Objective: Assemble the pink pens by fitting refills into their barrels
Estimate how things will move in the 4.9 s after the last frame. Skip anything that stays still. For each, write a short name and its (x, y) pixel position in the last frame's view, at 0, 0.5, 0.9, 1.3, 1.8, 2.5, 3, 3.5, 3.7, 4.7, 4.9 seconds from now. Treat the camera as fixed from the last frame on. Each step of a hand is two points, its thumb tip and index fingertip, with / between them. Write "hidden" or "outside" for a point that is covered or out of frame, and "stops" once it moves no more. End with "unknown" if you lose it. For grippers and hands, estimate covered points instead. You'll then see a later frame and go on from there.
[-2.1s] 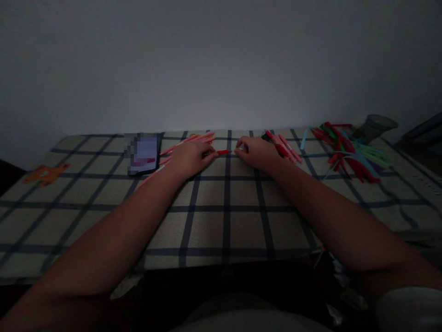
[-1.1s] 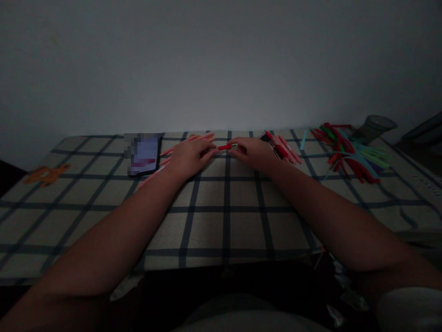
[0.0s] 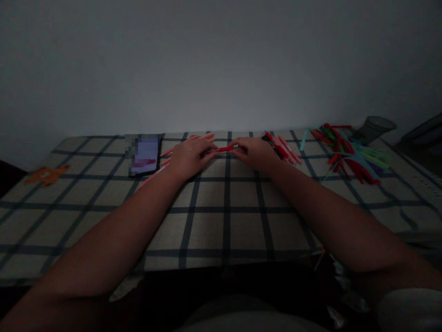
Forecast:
thin red pen refill: hidden hidden hidden hidden hidden hidden hidden (234, 149) (235, 140) stops
left hand: (216, 153)/(217, 150) (216, 154)/(216, 151) (217, 154)/(217, 151) (216, 153)/(217, 150) (213, 151)/(213, 147) (210, 149)/(208, 146) (213, 151)/(213, 148) (216, 153)/(216, 150) (213, 147)/(212, 142) (216, 151)/(222, 147) (216, 151)/(223, 146)
right hand: (233, 152)/(228, 149) (232, 152)/(229, 149) (231, 152)/(230, 149) (231, 146)/(232, 151) (238, 147)/(236, 145) (249, 151)/(248, 153) (242, 140)/(238, 137) (237, 150)/(232, 149) (240, 140)/(238, 141) (228, 148)/(230, 144) (229, 146)/(231, 146)

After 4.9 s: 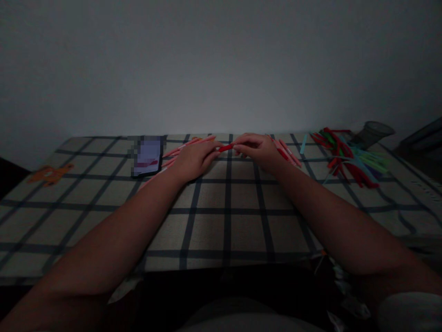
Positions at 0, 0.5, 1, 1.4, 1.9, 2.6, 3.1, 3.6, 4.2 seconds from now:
pink pen barrel with red grip: (221, 149) (218, 145) (218, 145) (217, 146) (218, 147) (209, 143) (213, 149) (215, 146) (218, 147)
thin red pen refill: (235, 144) (239, 135) (244, 132) (253, 131) (242, 141) (243, 141) (242, 141) (248, 135) (244, 138)
left hand: (217, 153)/(224, 149) (215, 151)/(219, 144) (215, 150)/(219, 144) (214, 151)/(218, 146) (216, 153)/(222, 145) (212, 144)/(211, 139) (217, 146)/(216, 145) (217, 149)/(217, 146) (217, 152)/(223, 145)
right hand: (231, 149)/(232, 148) (245, 127)/(243, 132) (239, 130)/(238, 132) (252, 121)/(252, 126) (236, 138)/(240, 140) (236, 138)/(241, 140) (235, 138)/(240, 141) (244, 130)/(249, 133) (245, 124)/(250, 131)

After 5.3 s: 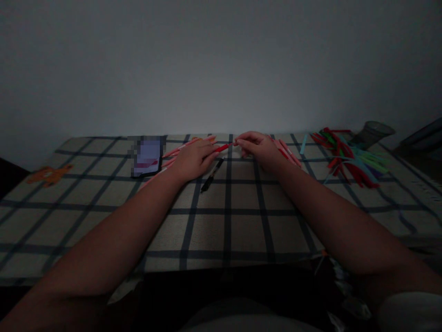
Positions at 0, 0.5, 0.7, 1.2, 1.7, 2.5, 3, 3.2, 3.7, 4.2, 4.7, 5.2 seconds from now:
left hand: (218, 155)/(224, 149) (216, 153)/(224, 146) (216, 154)/(224, 147) (217, 156)/(220, 155) (218, 157)/(221, 157) (218, 157)/(223, 158) (218, 157)/(220, 160) (217, 156)/(222, 157) (219, 156)/(222, 156) (219, 156)/(219, 160) (217, 154)/(221, 154) (218, 155)/(220, 158)
right hand: (233, 144)/(234, 143) (251, 157)/(249, 157) (251, 157)/(245, 157) (244, 151)/(239, 149) (234, 149)/(234, 147) (233, 149)/(233, 149) (233, 149)/(232, 150) (234, 148)/(234, 147) (235, 149)/(234, 148) (233, 150)/(232, 148) (239, 143)/(234, 137) (247, 157)/(241, 158)

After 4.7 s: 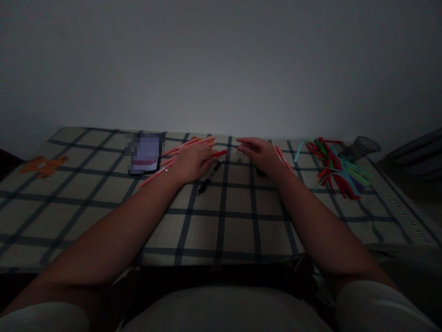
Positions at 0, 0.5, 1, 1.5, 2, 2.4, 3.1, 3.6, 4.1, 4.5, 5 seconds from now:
small silver pen tip: (239, 160) (240, 160) (237, 150) (237, 149) (231, 155) (231, 153) (230, 156) (231, 156) (231, 158) hidden hidden
right hand: (237, 149)/(233, 142) (243, 162)/(238, 161) (235, 151)/(234, 150) (234, 152)/(234, 150) (231, 157)/(229, 155) (230, 154)/(229, 154) (229, 158)/(229, 158) (229, 157)/(231, 157) (228, 160)/(229, 159) (228, 158)/(232, 163) (228, 155)/(230, 157)

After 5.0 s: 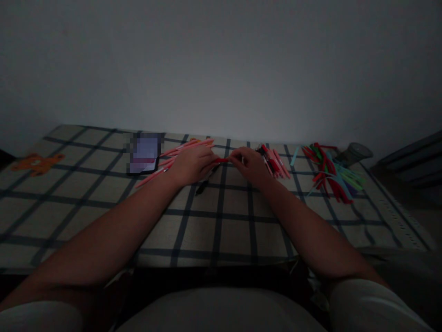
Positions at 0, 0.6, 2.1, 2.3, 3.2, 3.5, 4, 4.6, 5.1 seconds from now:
pink pen barrel with red grip: (218, 160) (220, 161) (220, 162) (221, 161) (237, 148) (240, 150) (238, 151) (266, 148) (268, 167)
left hand: (216, 164)/(219, 161) (215, 164)/(219, 161) (217, 165)/(219, 161) (217, 164)/(219, 159) (212, 161)/(221, 149) (223, 182)/(234, 170) (224, 187)/(230, 178) (220, 172)/(223, 165) (214, 170)/(209, 163)
right hand: (226, 157)/(228, 160) (227, 158)/(231, 167) (226, 162)/(229, 167) (226, 161)/(228, 166) (239, 142)/(238, 152) (240, 140)/(237, 149) (236, 143)/(235, 154) (270, 122)/(260, 127) (257, 148)/(258, 145)

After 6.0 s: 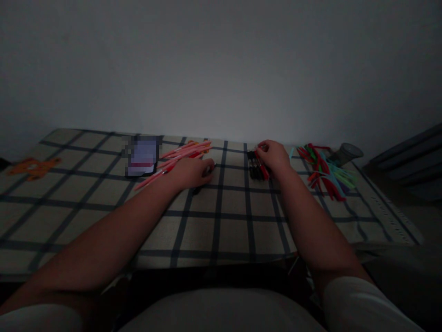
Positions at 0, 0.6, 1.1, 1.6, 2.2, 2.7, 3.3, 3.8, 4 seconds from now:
black pen: (205, 177) (219, 165) stops
left hand: (209, 175)/(209, 171) (214, 169)/(213, 169) (215, 168)/(218, 160) (216, 167)/(216, 163) (216, 166)/(216, 165) stops
right hand: (257, 149)/(257, 147) (233, 154)/(234, 162) (225, 162)/(231, 169) (226, 160)/(234, 169) (227, 160)/(234, 166) (226, 162)/(232, 163) (226, 162)/(232, 165) (225, 163)/(231, 164) (226, 160)/(233, 167)

